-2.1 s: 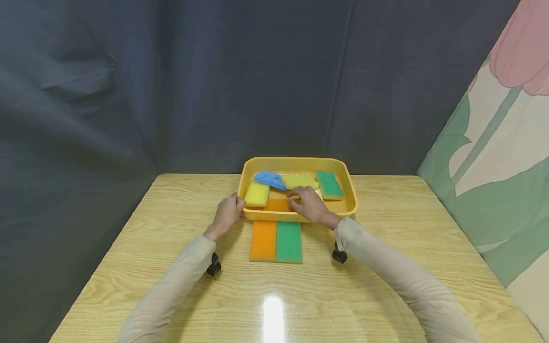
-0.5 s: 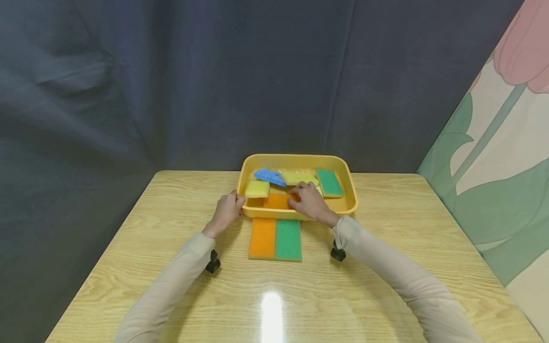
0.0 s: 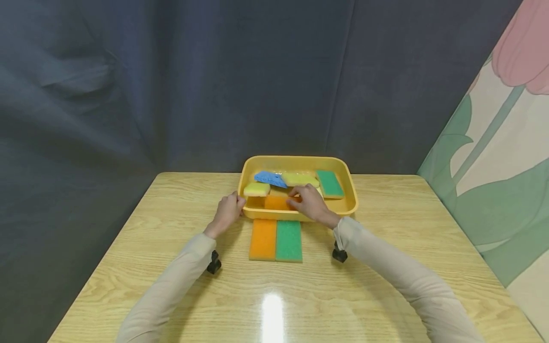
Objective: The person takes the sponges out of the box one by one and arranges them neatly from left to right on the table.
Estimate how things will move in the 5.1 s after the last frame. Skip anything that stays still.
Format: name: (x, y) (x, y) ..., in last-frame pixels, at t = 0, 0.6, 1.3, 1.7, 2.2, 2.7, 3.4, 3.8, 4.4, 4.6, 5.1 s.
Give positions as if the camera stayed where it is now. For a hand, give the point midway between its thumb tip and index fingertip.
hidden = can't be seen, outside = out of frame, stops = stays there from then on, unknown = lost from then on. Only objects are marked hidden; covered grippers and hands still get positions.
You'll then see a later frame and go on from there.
orange sponge: (279, 203) (281, 203) (283, 199) (284, 194) (289, 186) (295, 183) (302, 185) (306, 186) (310, 199) (312, 203) (313, 218)
right hand: (293, 199) (294, 196) (298, 192) (301, 188) (304, 181) (309, 178) (317, 177) (321, 179) (325, 193) (325, 198) (327, 212)

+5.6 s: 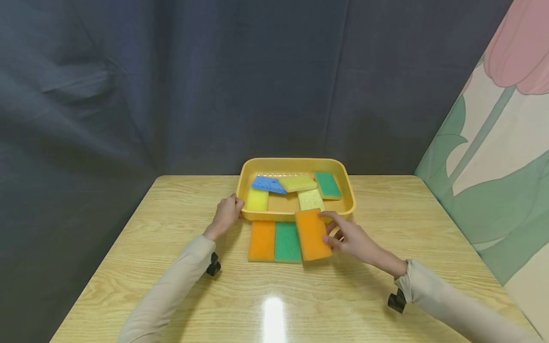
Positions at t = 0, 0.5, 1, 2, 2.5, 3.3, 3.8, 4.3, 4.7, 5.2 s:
right hand: (327, 228) (331, 236) (330, 237) (324, 237) (321, 237) (320, 237) (322, 239) (324, 237) (323, 228) (324, 212)

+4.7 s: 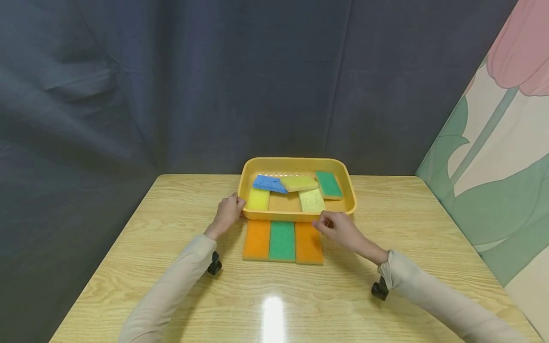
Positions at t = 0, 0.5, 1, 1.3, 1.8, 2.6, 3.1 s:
right hand: (324, 228) (325, 212) (321, 197) (319, 192) (314, 185) (308, 185) (305, 185)

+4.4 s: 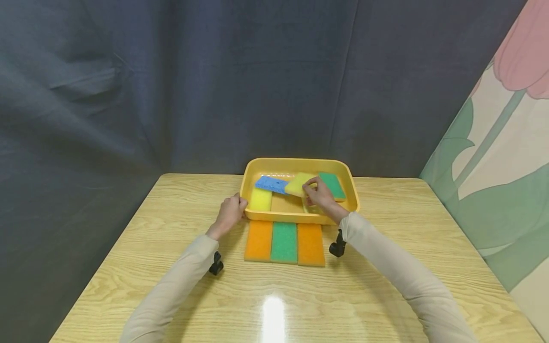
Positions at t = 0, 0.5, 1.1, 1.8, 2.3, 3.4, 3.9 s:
yellow sponge: (299, 184) (300, 185) (299, 186) (301, 188) (304, 186) (319, 187) (325, 193)
right hand: (311, 186) (311, 189) (313, 187) (316, 188) (320, 187) (337, 186) (344, 192)

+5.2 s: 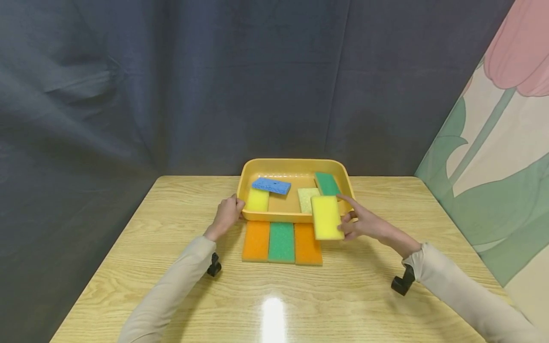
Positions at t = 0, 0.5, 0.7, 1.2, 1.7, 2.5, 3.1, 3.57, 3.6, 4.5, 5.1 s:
yellow sponge: (327, 217) (331, 225) (332, 229) (333, 234) (335, 242) stops
right hand: (345, 212) (348, 218) (349, 221) (350, 226) (353, 234) (353, 235) (351, 238) (350, 241) (350, 241) (351, 237) (354, 229)

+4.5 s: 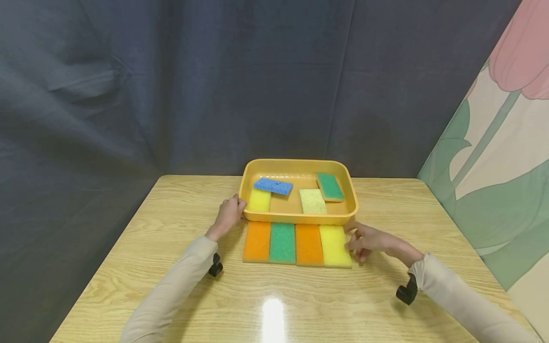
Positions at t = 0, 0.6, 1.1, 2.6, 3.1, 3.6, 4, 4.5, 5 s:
left hand: (247, 205) (247, 205) (247, 205) (247, 205) (248, 205) (246, 205) (247, 196) (255, 192) (260, 191)
right hand: (352, 239) (356, 231) (354, 213) (358, 193) stops

